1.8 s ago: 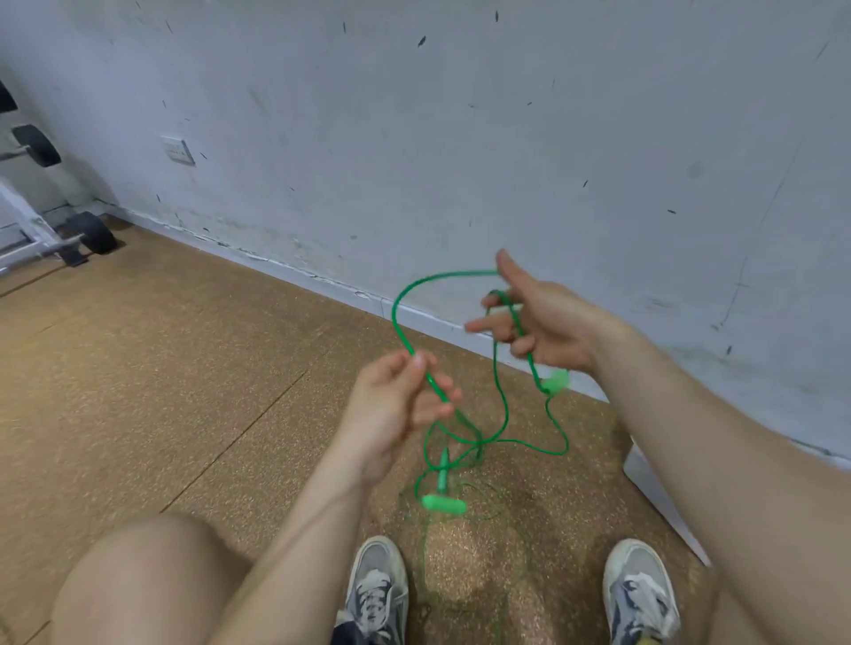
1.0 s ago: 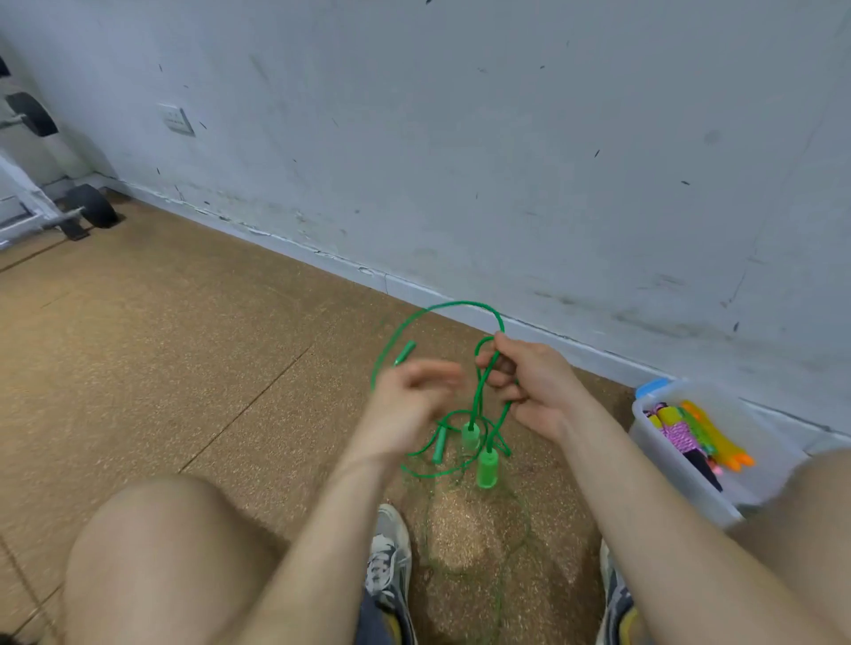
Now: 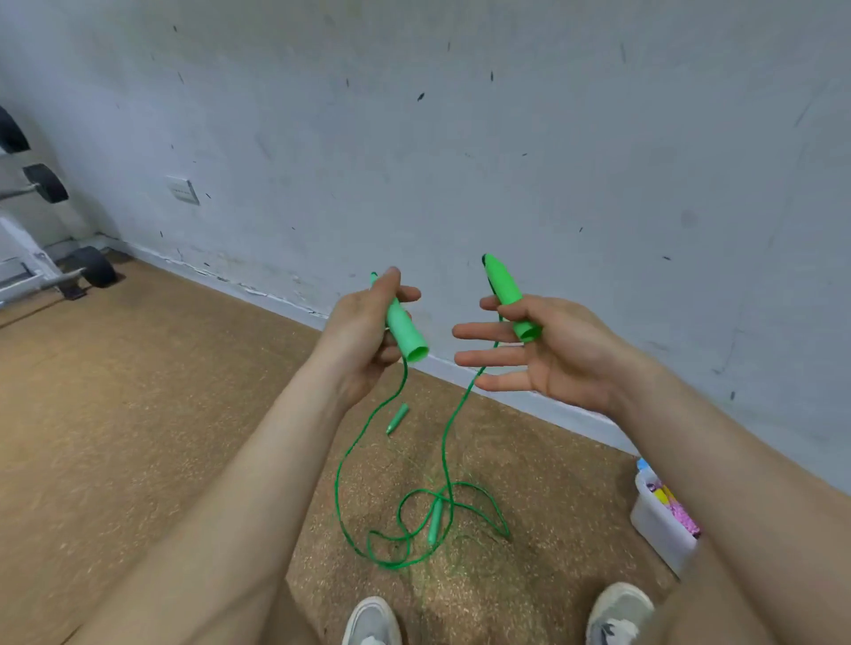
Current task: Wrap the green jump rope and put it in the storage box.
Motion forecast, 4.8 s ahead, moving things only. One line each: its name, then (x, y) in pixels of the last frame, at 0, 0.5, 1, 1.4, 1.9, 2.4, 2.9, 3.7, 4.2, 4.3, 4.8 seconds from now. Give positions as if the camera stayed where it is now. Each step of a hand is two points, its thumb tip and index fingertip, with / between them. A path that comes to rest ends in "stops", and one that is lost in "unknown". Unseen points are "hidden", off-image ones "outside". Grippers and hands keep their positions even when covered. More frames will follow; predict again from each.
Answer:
green jump rope with thick cord and bright green handles: (452, 412) (452, 344) (466, 347) (496, 313) (483, 352) (493, 377) (482, 398) (465, 359) (507, 309) (503, 319) (504, 380)
left hand: (401, 274)/(421, 298) (432, 287)/(438, 317) (440, 268)/(435, 290) (468, 320)/(474, 330) (449, 388)/(466, 383) (496, 392)/(496, 378) (482, 383)/(482, 375) (480, 339)/(468, 346) (485, 352)/(490, 356) (480, 363)/(483, 347) (487, 382)/(473, 381)
right hand: (494, 313)/(474, 311) (463, 367)/(437, 360) (446, 356)/(447, 375) (476, 314)/(475, 328) (484, 378)/(489, 363) (460, 409)/(471, 389) (478, 416)/(507, 409) (465, 382)/(482, 372) (500, 323)/(530, 303) (499, 334)/(525, 312) (500, 403)/(516, 373)

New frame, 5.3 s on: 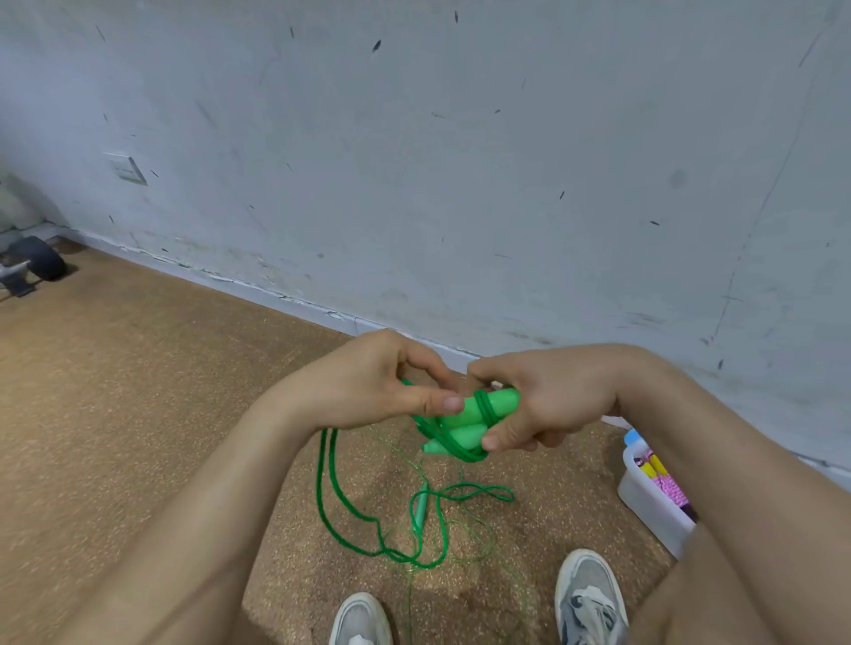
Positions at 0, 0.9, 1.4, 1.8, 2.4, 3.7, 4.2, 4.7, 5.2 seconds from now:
green jump rope with thick cord and bright green handles: (468, 420) (469, 405) (450, 382) (483, 306) (486, 354) (481, 303) (479, 348) (465, 386) (456, 401)
left hand: (469, 406)/(463, 399) (471, 389)/(481, 367) (446, 354)/(449, 351) (451, 344)/(463, 347) (444, 408)/(435, 394) (465, 338)/(477, 351) (460, 413)/(453, 407) (473, 368)/(459, 367) (455, 358)/(450, 362)
right hand: (475, 445)/(481, 414) (471, 429)/(472, 398) (449, 319)/(489, 359) (512, 252)/(493, 305) (493, 291)/(532, 331) (501, 269)/(491, 310) (501, 294)/(511, 328) (465, 348)/(472, 355) (461, 361)/(454, 365)

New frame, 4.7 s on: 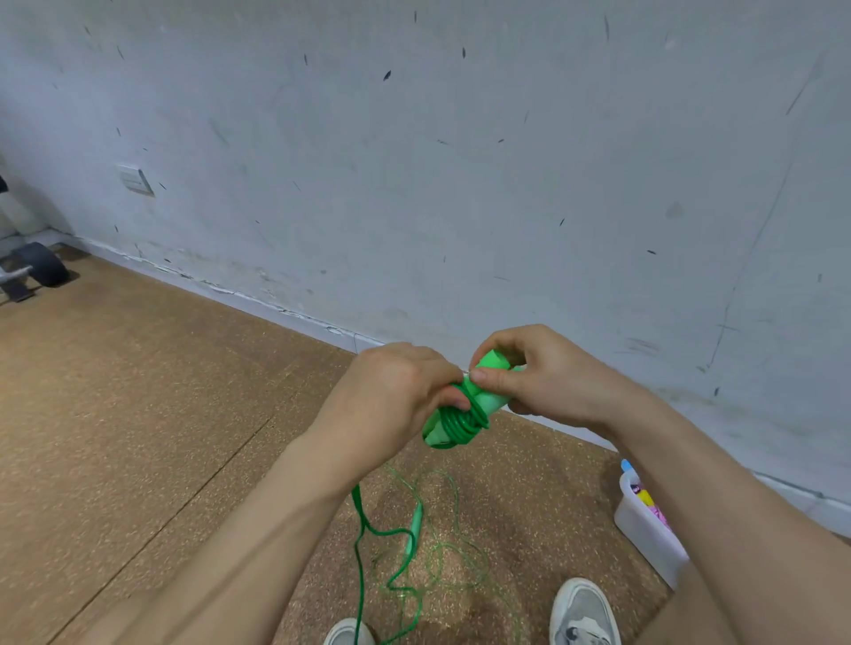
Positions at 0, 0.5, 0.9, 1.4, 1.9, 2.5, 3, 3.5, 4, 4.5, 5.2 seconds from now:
green jump rope with thick cord and bright green handles: (465, 410) (456, 424) (433, 372) (456, 347) (436, 406) (434, 412) (429, 339) (459, 352) (435, 403) (438, 407) (448, 351)
left hand: (474, 392)/(459, 390) (456, 381)/(452, 385) (443, 350)/(443, 358) (448, 428)/(442, 419) (448, 371)/(447, 368) (434, 365)/(425, 363) (434, 362)/(442, 370) (441, 416)/(438, 394) (457, 358)/(436, 367) (439, 358)/(447, 362) (426, 330)/(428, 321)
right hand: (466, 371)/(472, 379) (462, 384)/(455, 388) (457, 368)/(451, 349) (473, 333)/(482, 329) (448, 354)/(431, 351) (447, 367)/(426, 356) (455, 332)/(465, 319) (454, 354)/(466, 338) (447, 344)/(443, 358) (451, 362)/(433, 351) (440, 364)/(426, 320)

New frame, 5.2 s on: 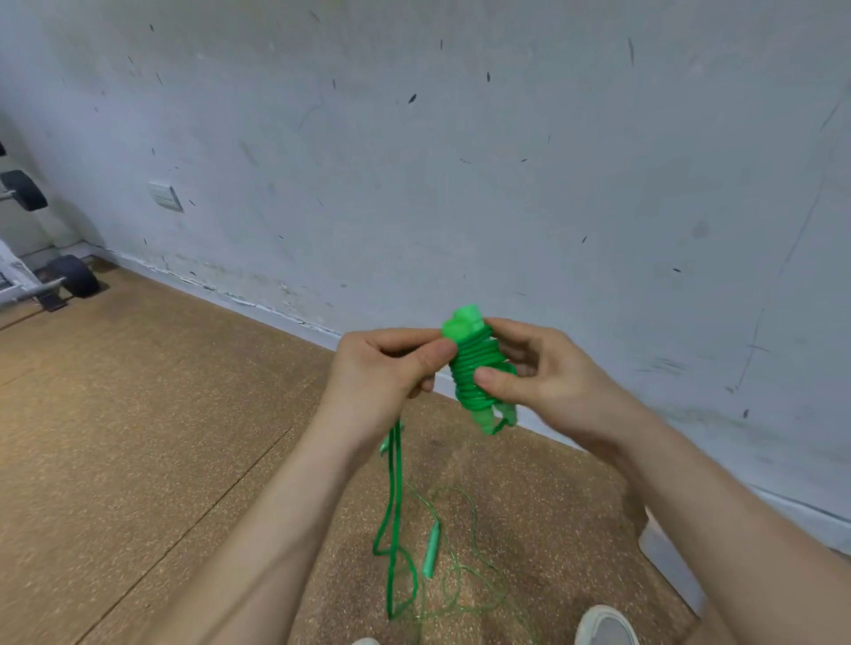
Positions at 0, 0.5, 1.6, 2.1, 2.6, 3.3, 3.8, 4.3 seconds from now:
green jump rope with thick cord and bright green handles: (479, 370) (444, 493) (485, 393) (488, 355) (501, 340) (499, 315) (497, 377) (476, 393)
left hand: (457, 348)/(460, 340) (391, 479)/(403, 494) (453, 371)/(462, 356) (435, 347)/(457, 322) (490, 400)/(473, 298) (462, 358)/(489, 354) (479, 392)/(461, 395) (467, 402)/(471, 360)
right hand: (470, 382)/(455, 338) (458, 494)/(426, 479) (461, 395)/(465, 382) (490, 366)/(467, 334) (510, 348)/(481, 306) (507, 314)/(500, 302) (477, 375)/(483, 350) (472, 370)/(462, 346)

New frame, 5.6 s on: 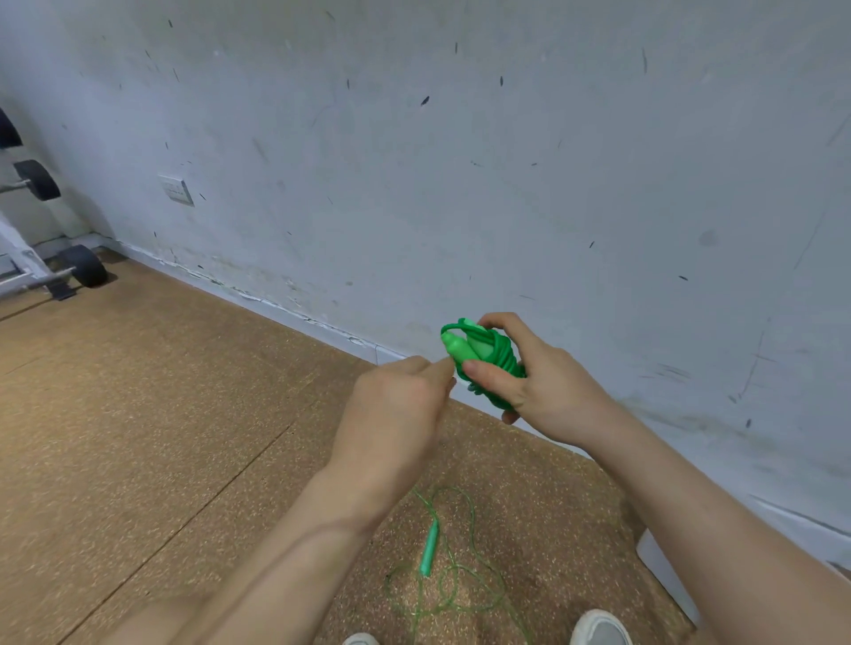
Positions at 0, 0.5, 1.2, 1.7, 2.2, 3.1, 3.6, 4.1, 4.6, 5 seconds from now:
green jump rope with thick cord and bright green handles: (484, 360) (481, 377) (500, 390) (485, 369) (470, 363) (496, 383) (508, 446) (477, 397) (440, 392) (584, 379)
left hand: (440, 392)/(444, 389) (474, 385)/(471, 363) (508, 392)/(517, 348) (475, 343)/(474, 334) (449, 338)/(449, 333) (472, 325)/(466, 336) (484, 400)/(460, 411) (439, 349)/(423, 372) (403, 305)/(391, 327) (522, 348)/(491, 361)
right hand: (459, 365)/(473, 337) (455, 388)/(470, 367) (483, 381)/(474, 370) (462, 356)/(474, 360) (442, 370)/(477, 361) (486, 353)/(451, 386) (492, 464)/(474, 436) (496, 348)/(528, 402) (467, 394)/(451, 409) (601, 425)/(612, 355)

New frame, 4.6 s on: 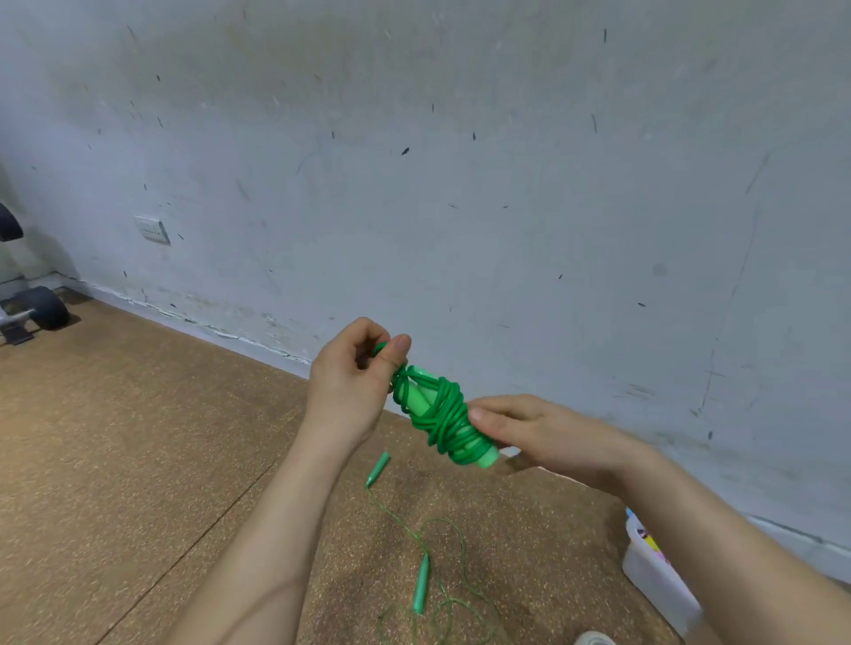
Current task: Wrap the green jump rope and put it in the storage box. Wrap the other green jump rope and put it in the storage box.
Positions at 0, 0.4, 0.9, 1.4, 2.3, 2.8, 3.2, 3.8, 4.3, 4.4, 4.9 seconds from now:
green jump rope with thick cord and bright green handles: (440, 414) (555, 386) (729, 456) (761, 626) (734, 631) (729, 626) (742, 625) (761, 623) (778, 622) stops
green jump rope with thin cord and slim handles: (422, 584) (422, 584) (422, 584) (422, 584) (422, 584) (422, 584) (422, 584) (422, 584) (422, 584) (422, 584) (472, 544)
left hand: (403, 335)/(392, 356) (513, 370)/(486, 382) (754, 450)/(749, 415) (808, 602)/(807, 587) (740, 598)/(742, 605) (727, 617)/(723, 604) (715, 558)/(717, 568) (448, 562)/(461, 561) outside outside (555, 572)/(551, 588)
right hand: (466, 414)/(449, 430) (585, 436)/(590, 372) (824, 477)/(819, 439) (844, 639)/(818, 606) (770, 636)/(756, 616) (756, 634)/(740, 614) (735, 574)/(718, 539) (532, 546)/(496, 525) outside/(514, 638) outside (525, 449)/(532, 451)

